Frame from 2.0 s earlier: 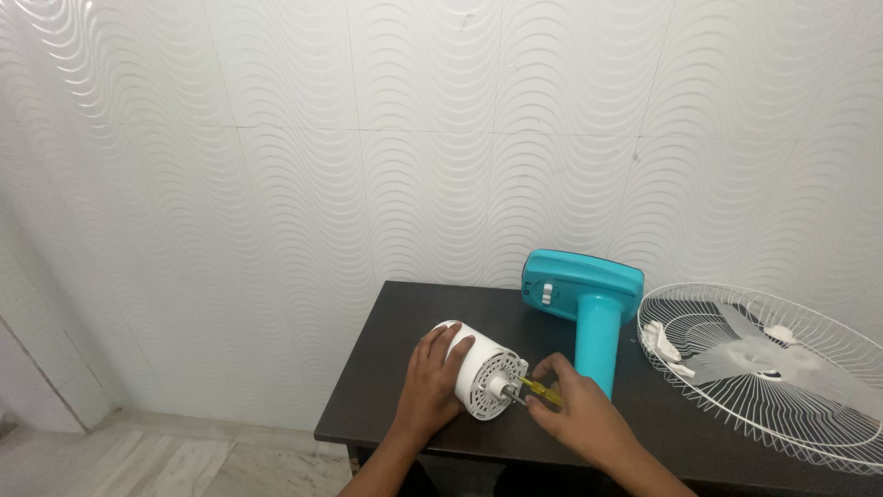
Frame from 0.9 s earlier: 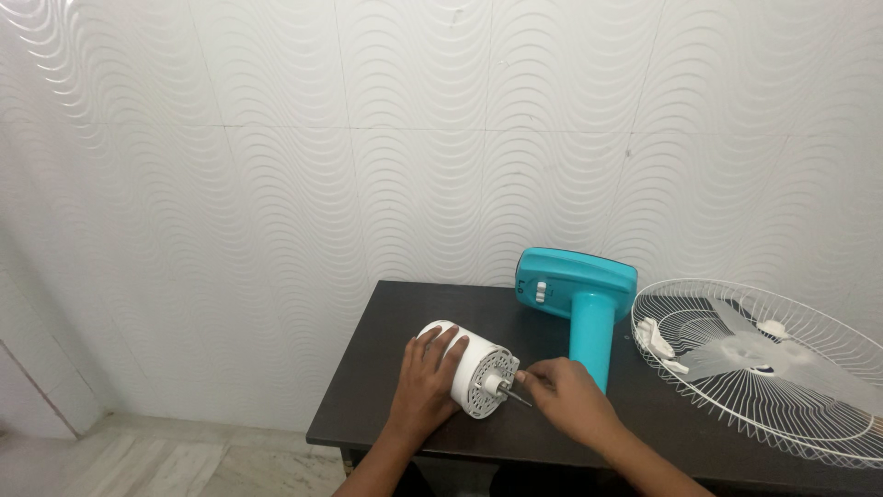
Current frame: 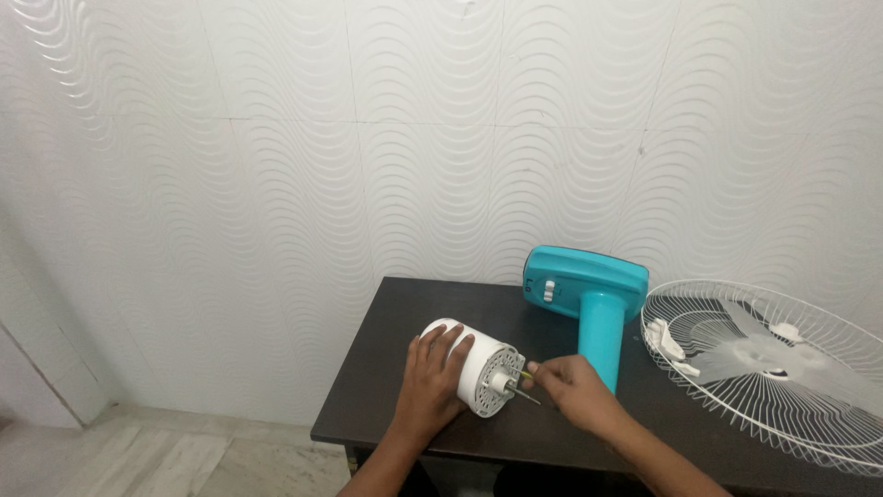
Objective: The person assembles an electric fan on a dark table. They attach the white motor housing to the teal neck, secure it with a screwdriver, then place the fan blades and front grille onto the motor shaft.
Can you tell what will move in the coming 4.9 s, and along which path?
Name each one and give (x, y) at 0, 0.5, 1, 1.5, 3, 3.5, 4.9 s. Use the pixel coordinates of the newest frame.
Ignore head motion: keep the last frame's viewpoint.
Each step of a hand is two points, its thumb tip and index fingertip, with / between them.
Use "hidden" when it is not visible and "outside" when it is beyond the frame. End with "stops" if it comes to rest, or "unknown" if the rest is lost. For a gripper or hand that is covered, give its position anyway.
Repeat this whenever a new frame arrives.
white fan motor housing: (473, 367) (473, 365) (473, 364) (480, 369) (482, 372) (482, 370) (443, 342)
yellow screwdriver: (530, 376) (549, 362) (535, 379) (526, 386) (544, 376) (553, 360) (651, 405)
left hand: (476, 401)/(471, 338) (487, 390)/(450, 324) (490, 396)/(449, 325) (485, 398)/(458, 330) (489, 400)/(465, 338) (486, 393)/(468, 339) (464, 365)/(416, 318)
right hand: (526, 366)/(525, 390) (538, 370)/(532, 353) (528, 392)/(521, 371) (520, 396)/(524, 386) (523, 374)/(528, 379) (568, 353)/(558, 351) (682, 361)/(672, 354)

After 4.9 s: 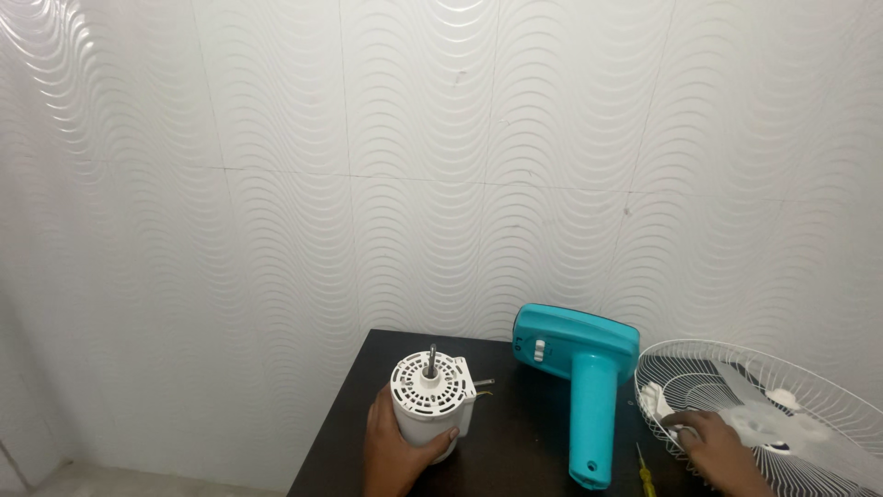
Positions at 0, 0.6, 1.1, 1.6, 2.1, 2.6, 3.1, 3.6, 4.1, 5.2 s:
white fan motor housing: (432, 403) (435, 405) (431, 405) (434, 399) (428, 400) (427, 400) (421, 410) (413, 406) (421, 434) (419, 436)
white plastic neck bracket: (657, 406) (677, 402) (666, 408) (668, 367) (494, 446) (505, 453) (523, 454) (519, 463) (519, 455) (503, 436)
left hand: (453, 429)/(405, 376) (458, 433)/(407, 374) (456, 433)/(404, 376) (457, 427)/(407, 376) (455, 425)/(402, 376) (447, 423)/(409, 373) (430, 412)/(405, 382) (405, 387)/(392, 387) (438, 410)/(411, 422) (461, 392)/(446, 373)
right hand: (680, 428)/(669, 419) (679, 429)/(674, 421) (658, 414)/(656, 388) (649, 388)/(654, 373) (500, 481)/(492, 466) (507, 463)/(508, 443) (517, 468)/(518, 424) (505, 470)/(509, 424) (510, 458)/(511, 418) (502, 439)/(504, 418)

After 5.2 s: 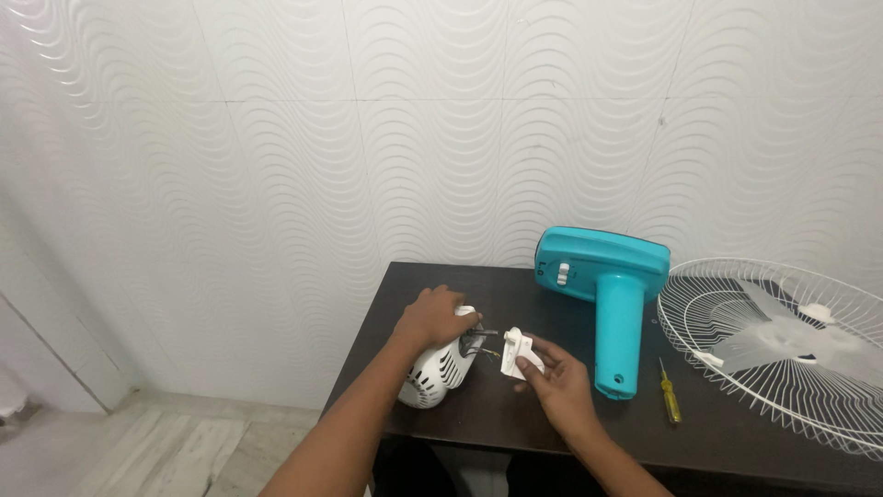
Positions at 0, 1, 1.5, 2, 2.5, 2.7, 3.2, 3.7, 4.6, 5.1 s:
white fan motor housing: (440, 362) (445, 357) (443, 357) (441, 359) (439, 357) (442, 355) (438, 356) (427, 357) (414, 355) (413, 355)
white plastic neck bracket: (520, 355) (521, 358) (524, 355) (500, 356) (492, 354) (491, 349) (484, 338) (472, 330) (458, 321) (456, 321)
teal fan base with neck: (614, 287) (614, 287) (614, 287) (614, 287) (614, 287) (614, 287) (614, 287) (606, 287) (605, 332) (604, 340)
left hand: (478, 319)/(463, 303) (485, 320)/(472, 303) (484, 320)/(471, 303) (494, 304)/(477, 311) (497, 334)/(474, 309) (492, 329)/(471, 303) (481, 317)/(457, 295) (464, 312)/(442, 296) (448, 304)/(428, 293) (447, 303)/(425, 291)
right hand: (520, 360)/(522, 342) (519, 356)/(516, 339) (510, 379)/(524, 325) (497, 381)/(507, 337) (510, 366)/(506, 332) (508, 365)/(510, 331) (561, 359)/(531, 325) (612, 351)/(571, 329) (514, 365)/(500, 330) (496, 363)/(517, 349)

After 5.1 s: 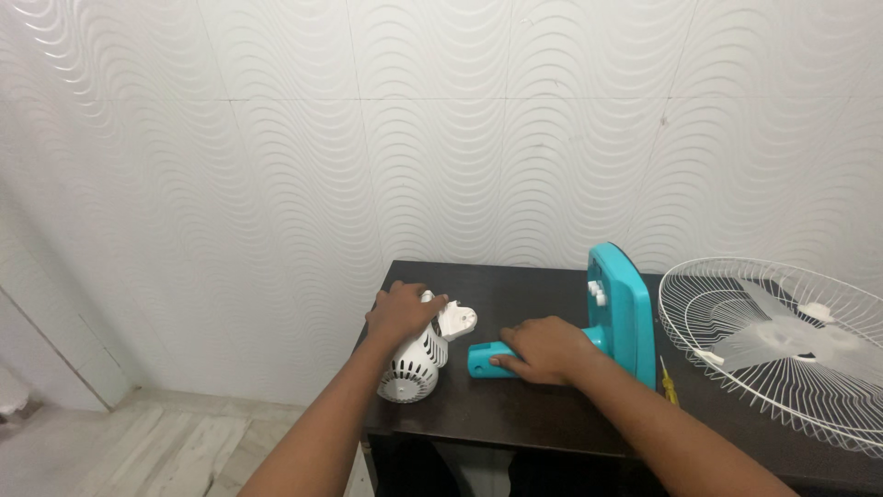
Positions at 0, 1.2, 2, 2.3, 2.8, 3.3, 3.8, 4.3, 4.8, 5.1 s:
white fan motor housing: (413, 353) (415, 350) (410, 346) (410, 345) (408, 347) (405, 348) (412, 350) (430, 345) stops
white plastic neck bracket: (455, 320) (468, 327) (469, 336) (467, 328) (460, 326) (456, 329) (463, 334) (480, 329) stops
teal fan base with neck: (603, 338) (621, 341) (613, 325) (615, 315) (608, 317) (606, 322) (611, 330) (616, 326) stops
left hand: (446, 302)/(424, 290) (459, 327)/(472, 315) (460, 362)/(466, 319) (458, 356)/(463, 312) (453, 351)/(455, 313) (450, 352)/(456, 314) (460, 360)/(465, 320) (476, 354)/(480, 317) (484, 355)/(494, 302) (472, 367)/(488, 314)
right hand: (496, 361)/(517, 348) (528, 391)/(522, 337) (524, 371)/(523, 324) (517, 350)/(517, 305) (505, 354)/(511, 308) (503, 362)/(502, 305) (510, 365)/(505, 308) (516, 366)/(506, 308) (524, 362)/(509, 312) (518, 359)/(509, 311)

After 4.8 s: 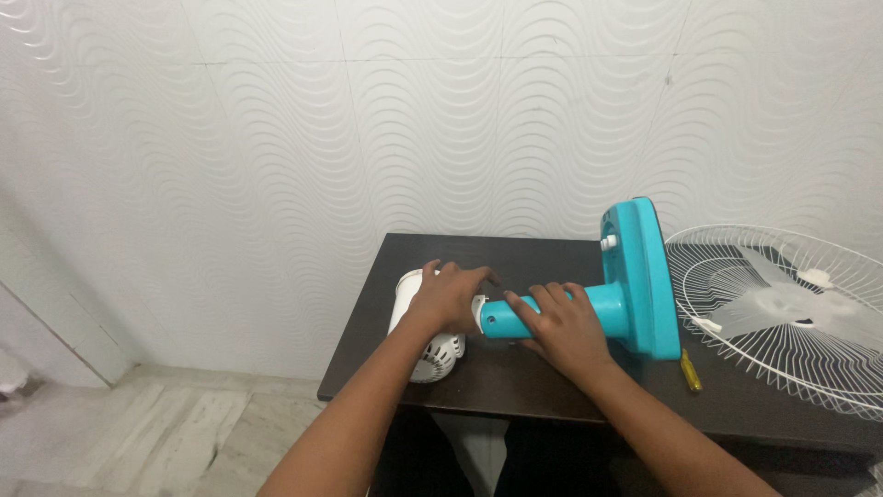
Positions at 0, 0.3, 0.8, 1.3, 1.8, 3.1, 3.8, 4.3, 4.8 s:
teal fan base with neck: (617, 301) (615, 299) (610, 297) (605, 293) (604, 294) (591, 289) stops
white wire grille with fan blades: (792, 315) (792, 315) (792, 315) (792, 315) (792, 315) (815, 319) (809, 329) (810, 312) (827, 307)
left hand: (483, 336)/(492, 282) (471, 348)/(487, 294) (470, 325)/(477, 299) (465, 330)/(475, 300) (468, 331)/(477, 296) (460, 334)/(474, 301) stops
right hand: (524, 342)/(509, 292) (518, 339)/(508, 291) (516, 342)/(501, 289) (516, 338)/(498, 288) (509, 341)/(499, 289) (741, 354)/(746, 353) (701, 377)/(702, 349) (737, 358)/(726, 345) (787, 353)/(776, 339)

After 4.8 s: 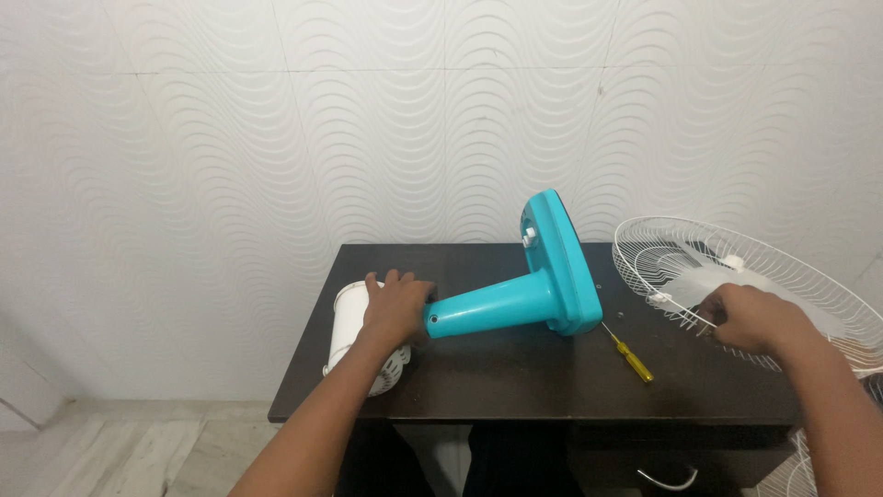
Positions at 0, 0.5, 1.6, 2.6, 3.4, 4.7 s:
white wire grille with fan blades: (748, 294) (748, 328) stops
left hand: (418, 342)/(431, 306) (418, 341)/(429, 304) (427, 351)/(446, 291) (613, 369)/(608, 348) (581, 345)/(575, 328) outside
right hand: (718, 338)/(709, 326) (710, 307)/(695, 293) (568, 299)/(584, 271) (636, 313)/(635, 299) (644, 324)/(639, 319) (651, 317)/(638, 314)

